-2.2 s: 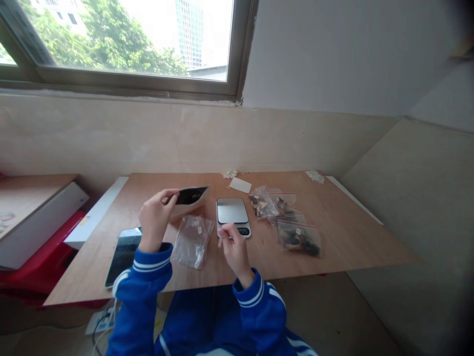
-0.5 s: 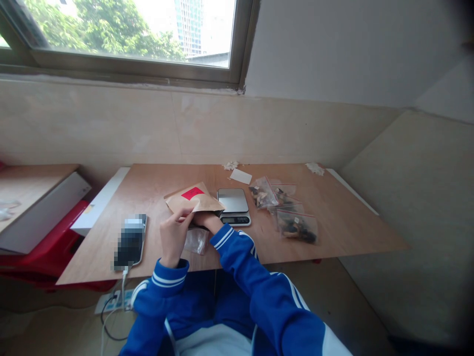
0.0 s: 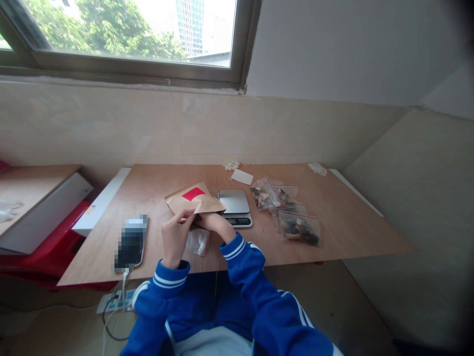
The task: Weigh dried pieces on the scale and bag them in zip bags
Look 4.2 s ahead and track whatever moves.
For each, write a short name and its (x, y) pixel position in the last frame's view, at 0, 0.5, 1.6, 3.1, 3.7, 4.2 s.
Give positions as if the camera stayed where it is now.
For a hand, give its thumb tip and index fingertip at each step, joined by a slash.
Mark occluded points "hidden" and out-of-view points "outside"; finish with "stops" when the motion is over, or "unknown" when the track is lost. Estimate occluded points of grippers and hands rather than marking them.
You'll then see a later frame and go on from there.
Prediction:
brown paper pouch with red label: (195, 200) (195, 196) (193, 190) (195, 198) stops
left hand: (196, 214)/(196, 212) (196, 204)/(196, 202) (179, 196)/(177, 195) (197, 211)/(197, 209) stops
right hand: (190, 215)/(188, 216) (209, 212)/(199, 211) (242, 194)/(237, 189) unknown

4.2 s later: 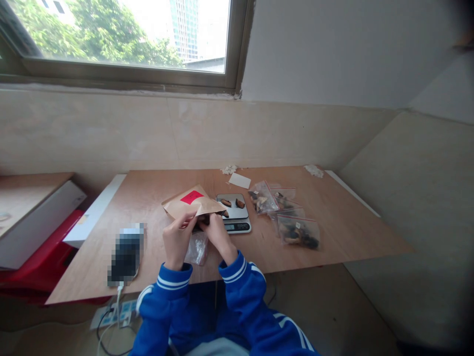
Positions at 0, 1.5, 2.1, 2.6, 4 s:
left hand: (197, 217)/(197, 214) (197, 209)/(198, 207) (188, 203)/(187, 201) (187, 204)/(185, 203) (184, 207)/(183, 204)
right hand: (199, 220)/(197, 217) (221, 221)/(225, 214) (243, 213)/(247, 209) (252, 210)/(255, 207) (249, 213)/(248, 208)

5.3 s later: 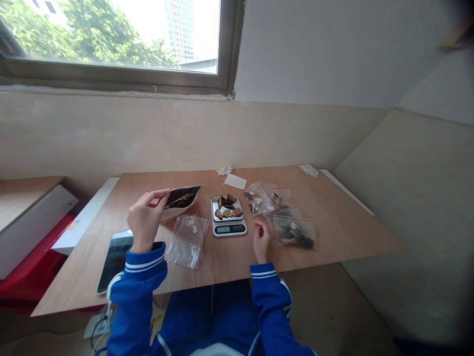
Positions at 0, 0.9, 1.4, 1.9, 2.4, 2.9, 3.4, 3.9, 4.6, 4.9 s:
brown paper pouch with red label: (180, 202) (185, 211) (186, 211) (186, 210) (183, 206) (182, 203) (178, 197) (175, 191) stops
left hand: (167, 195)/(166, 192) (188, 229)/(189, 227) (190, 230)/(190, 228) (188, 229)/(188, 226) (171, 212)/(171, 208) (168, 201)/(168, 197) (165, 180)/(161, 173) (161, 197)/(143, 189) (166, 218)/(149, 211) (164, 212)/(145, 204)

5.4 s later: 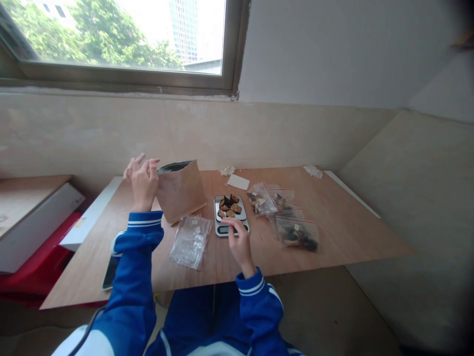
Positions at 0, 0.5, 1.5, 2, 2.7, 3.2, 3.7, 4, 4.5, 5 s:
clear zip bag: (190, 241) (190, 241) (191, 237) (205, 227) (201, 216) (205, 220) (209, 219) (207, 221) stops
left hand: (153, 164)/(158, 163) (164, 190)/(154, 180) (200, 241)/(203, 243) (202, 226)/(200, 233) (196, 210)/(195, 218) (202, 213)/(201, 222) (205, 214)/(206, 222) (203, 214)/(204, 223) stops
right hand: (231, 226)/(221, 223) (195, 252)/(181, 251) (210, 251)/(201, 252) (216, 224)/(216, 232) (229, 213)/(230, 205) (236, 211)/(237, 204) (216, 207)/(216, 202) (214, 206)/(212, 197) (217, 211)/(216, 201) (221, 200)/(218, 202)

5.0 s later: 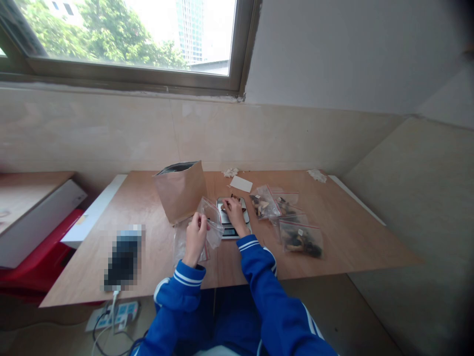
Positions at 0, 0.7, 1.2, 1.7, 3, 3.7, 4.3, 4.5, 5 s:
clear zip bag: (210, 223) (210, 223) (211, 225) (209, 220) (205, 221) (206, 219) (210, 222) (212, 223) (226, 230)
bunch of brown dried pieces: (230, 206) (221, 207) (214, 215) (209, 220) (206, 222) (207, 220) (211, 221) (212, 223) (226, 234)
dark curled dried piece: hidden hidden (230, 189) (230, 189) (229, 189) (225, 187) (212, 217) hidden hidden
left hand: (204, 215)/(205, 225) (205, 216)/(206, 226) (206, 218)/(207, 225) (201, 218)/(202, 225) (197, 218)/(199, 227) (198, 217)/(201, 225) (198, 219)/(200, 228) (207, 222)/(211, 229) (207, 221)/(208, 214)
right hand: (224, 201)/(221, 203) (228, 182)/(221, 185) (213, 191)/(210, 199) (219, 196)/(214, 200) (232, 190)/(228, 186) (224, 188)/(224, 188) (216, 232)/(223, 209) (218, 227)/(217, 214) (249, 219)/(232, 217)

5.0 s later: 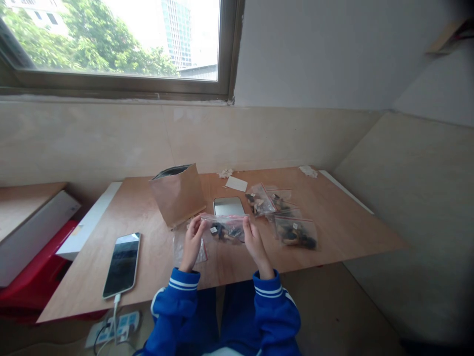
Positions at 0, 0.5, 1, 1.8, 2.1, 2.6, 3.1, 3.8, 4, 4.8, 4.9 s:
clear zip bag: (224, 229) (220, 237) (221, 237) (223, 238) (223, 239) (223, 240) (224, 240) (225, 241) stops
bunch of brown dried pieces: (224, 232) (222, 238) (222, 238) (223, 239) (224, 240) (223, 241) (225, 241) (225, 243) stops
left hand: (205, 221)/(205, 215) (202, 227)/(204, 228) (201, 229)/(202, 228) (206, 232)/(206, 232) (205, 232)/(205, 233) (208, 233)/(208, 231) (209, 233)/(209, 232) (214, 234)/(214, 233) (217, 236)/(218, 235) (221, 238)/(223, 237) (221, 238)/(223, 237)
right hand: (245, 217)/(229, 217) (241, 226)/(237, 226) (244, 225)/(240, 224) (241, 227)/(238, 227) (241, 228)/(239, 228) (237, 229)/(236, 229) (238, 230)/(236, 231) (236, 231)/(235, 232) (233, 234)/(231, 234) (228, 238)/(226, 238) (227, 238)/(227, 240)

